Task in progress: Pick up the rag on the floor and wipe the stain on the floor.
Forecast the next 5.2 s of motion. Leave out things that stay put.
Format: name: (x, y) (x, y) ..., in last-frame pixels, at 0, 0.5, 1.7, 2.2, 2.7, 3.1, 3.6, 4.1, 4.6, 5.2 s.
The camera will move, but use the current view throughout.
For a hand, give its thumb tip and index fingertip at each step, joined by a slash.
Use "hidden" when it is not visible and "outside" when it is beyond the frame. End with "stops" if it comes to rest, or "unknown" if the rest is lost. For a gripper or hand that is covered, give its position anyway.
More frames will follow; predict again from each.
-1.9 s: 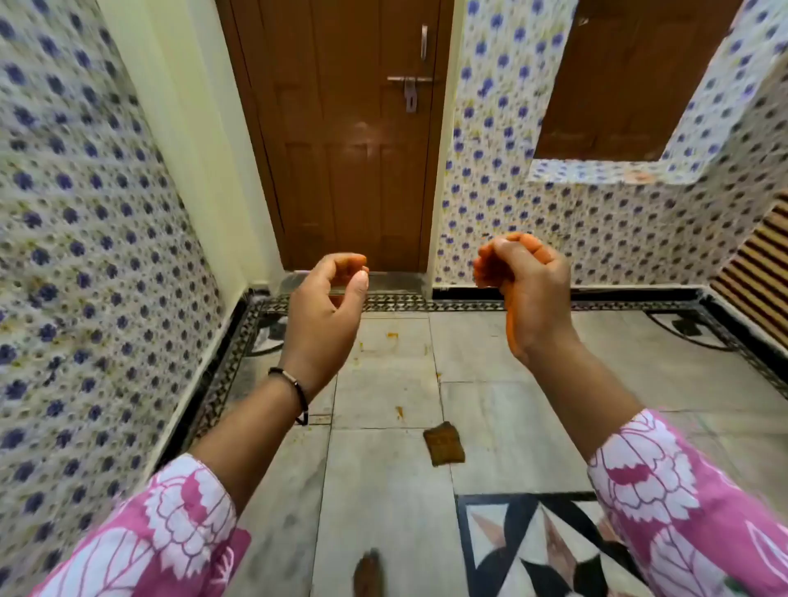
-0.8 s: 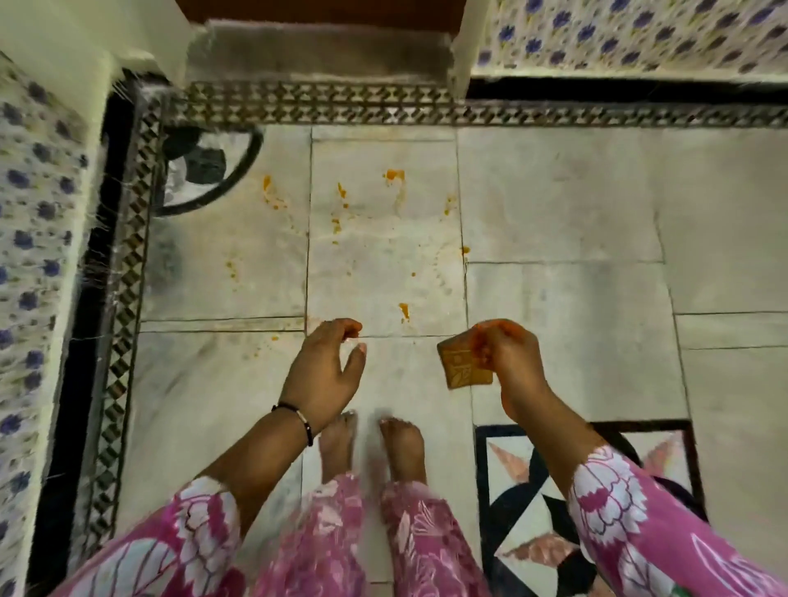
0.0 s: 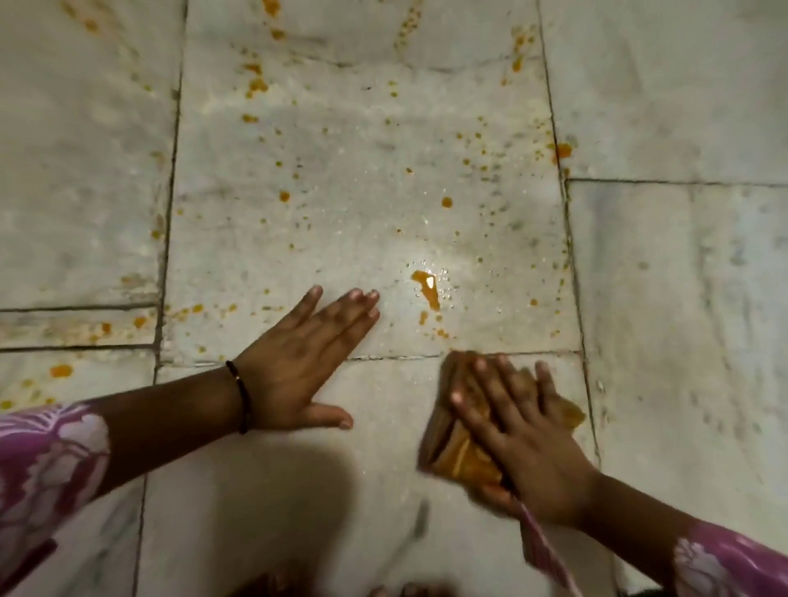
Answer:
folded mustard-brown rag: (495, 425) (452, 434) (453, 269) (510, 274) (557, 291) (546, 301) (499, 382) (436, 347) (464, 377) (474, 398)
left hand: (364, 415)/(370, 306) (356, 408)/(352, 261) (353, 406)/(348, 264) (353, 407)/(355, 262) (360, 428)/(425, 306) (359, 423)/(423, 305) (275, 448)/(295, 363) (284, 490)/(283, 390) (286, 490)/(283, 388) (265, 486)/(283, 384)
right hand: (461, 473)/(453, 382) (431, 496)/(401, 417) (427, 309)/(419, 241) (482, 303)/(486, 238) (533, 308)/(537, 252) (541, 330)/(535, 273) (472, 440)/(449, 369) (400, 410)/(381, 340) (429, 437)/(417, 362) (437, 460)/(418, 389)

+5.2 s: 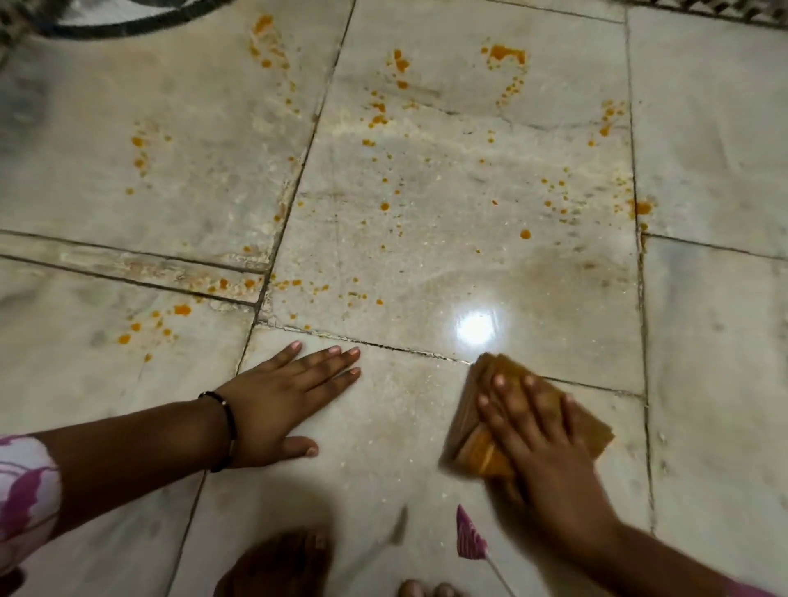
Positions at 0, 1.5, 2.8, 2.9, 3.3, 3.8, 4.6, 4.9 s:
folded mustard-brown rag: (523, 422) (428, 303) (314, 385) (299, 324) (356, 378) (360, 341) (310, 292) (374, 377)
left hand: (320, 449)/(354, 361) (243, 494)/(229, 427) (235, 466)/(241, 370) (239, 460)/(242, 367) (231, 451)/(241, 367) (233, 446)/(240, 365) (230, 440)/(242, 368) (229, 439)/(241, 366)
right hand: (484, 466)/(476, 393) (416, 339)/(380, 294) (283, 425)/(282, 359) (273, 359)/(269, 303) (321, 397)/(346, 339) (328, 358)/(357, 301) (283, 316)/(291, 265) (341, 403)/(367, 339)

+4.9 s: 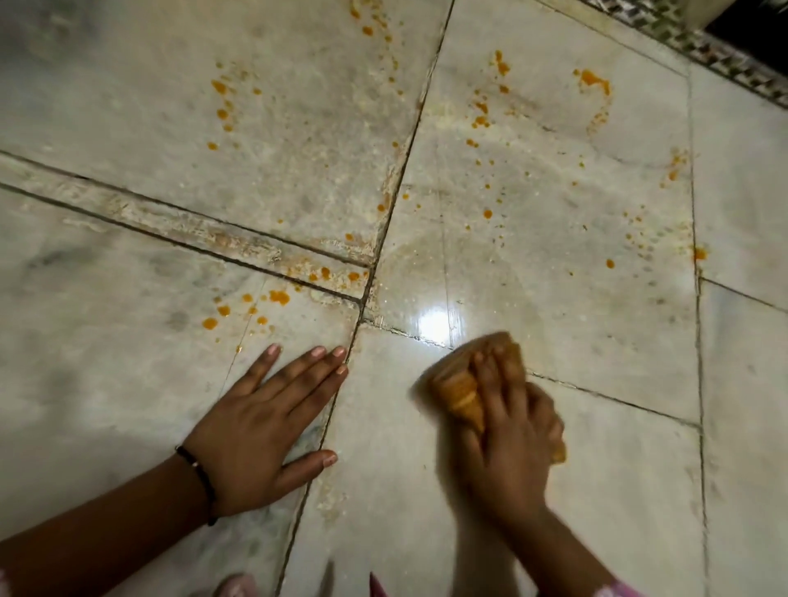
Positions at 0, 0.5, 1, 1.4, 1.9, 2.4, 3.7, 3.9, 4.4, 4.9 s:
folded mustard-brown rag: (491, 393) (531, 375) (422, 317) (232, 382) (283, 420) (396, 381) (347, 358) (344, 245) (306, 283) (335, 322)
left hand: (335, 448)/(340, 366) (335, 447)/(340, 366) (194, 357)/(139, 287) (135, 346)/(100, 285) (141, 347)/(113, 284) (162, 344)/(127, 284) (241, 354)/(217, 295) stops
right hand: (458, 416)/(476, 351) (499, 377)/(527, 326) (391, 348)/(397, 284) (205, 445)/(177, 364) (248, 501)/(220, 413) (357, 429)/(360, 352) (302, 395)/(314, 321) (315, 273)/(316, 210) (275, 316)/(264, 253) (293, 352)/(297, 285)

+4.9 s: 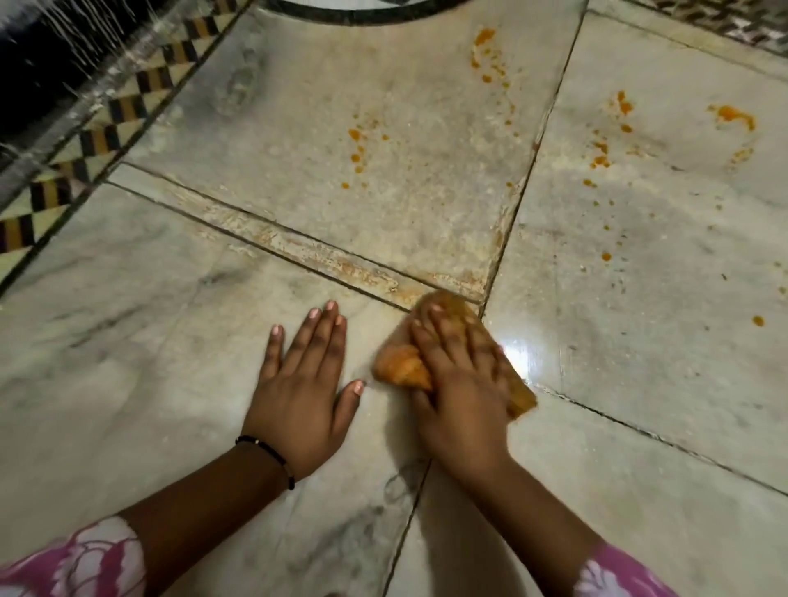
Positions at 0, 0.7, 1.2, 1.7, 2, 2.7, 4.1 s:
folded mustard-brown rag: (448, 357) (447, 299) (429, 342) (495, 312) (417, 258) (529, 286) (581, 332)
left hand: (358, 376)/(339, 319) (356, 374)/(337, 316) (357, 377)/(340, 317) (357, 377)/(339, 317) (356, 374)/(339, 317) (357, 375)/(338, 315) (411, 371)/(395, 306)
right hand: (408, 382)/(412, 317) (430, 314)/(410, 252) (404, 357)/(381, 305) (473, 329)/(459, 268) (401, 270)/(384, 219) (502, 322)/(487, 266) (521, 365)/(540, 308)

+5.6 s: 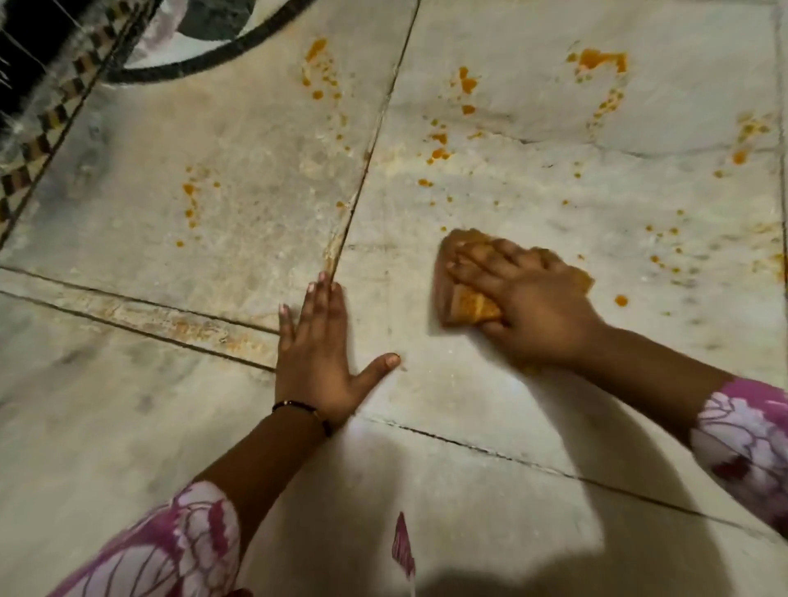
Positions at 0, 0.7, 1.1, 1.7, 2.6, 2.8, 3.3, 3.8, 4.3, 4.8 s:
folded mustard-brown rag: (499, 281) (539, 285) (436, 261) (658, 402) (641, 343) (704, 436) (649, 343) (741, 337) (781, 366) (739, 343)
left hand: (399, 348)/(338, 282) (372, 329)/(336, 281) (360, 325)/(335, 282) (388, 339)/(351, 286) (531, 380)/(513, 299) (532, 378)/(510, 298) (532, 378)/(512, 297) (535, 377)/(511, 297) (542, 363)/(516, 280) (567, 348)/(531, 269)
right hand: (471, 324)/(448, 267) (495, 328)/(486, 264) (403, 297)/(385, 239) (623, 450)/(592, 373) (585, 384)/(586, 308) (651, 480)/(637, 396) (589, 379)/(582, 311) (676, 363)/(672, 291) (736, 404)/(717, 322) (719, 384)/(695, 328)

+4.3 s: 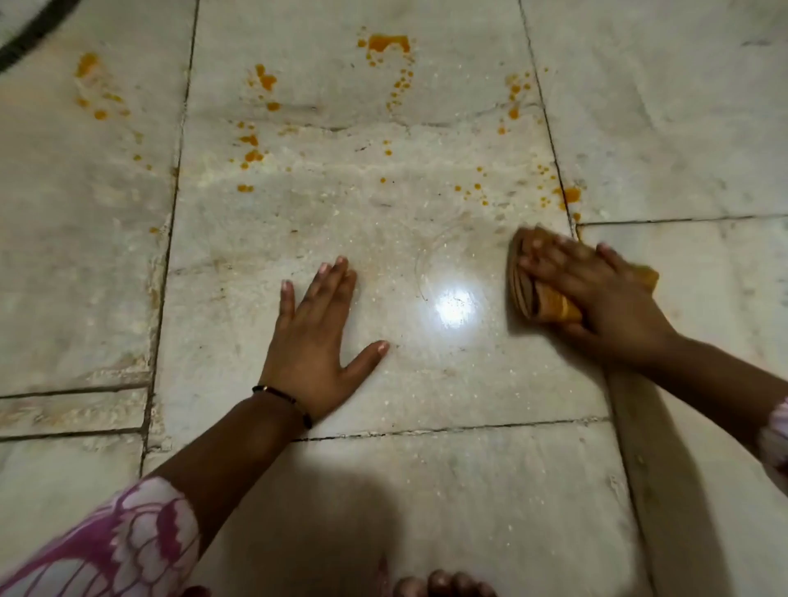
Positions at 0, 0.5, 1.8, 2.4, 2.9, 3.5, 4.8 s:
folded mustard-brown rag: (571, 279) (538, 270) (619, 239) (618, 203) (560, 263) (534, 238) (481, 173)
left hand: (386, 335)/(349, 263) (410, 314)/(365, 250) (410, 315)/(365, 250) (411, 314)/(364, 251) (410, 314)/(365, 250) (410, 315)/(363, 248) (411, 315)/(338, 243)
right hand: (551, 321)/(523, 256) (529, 308)/(511, 266) (586, 264)/(587, 210) (588, 222)/(580, 173) (542, 297)/(519, 246) (510, 271)/(490, 233) (466, 196)/(436, 162)

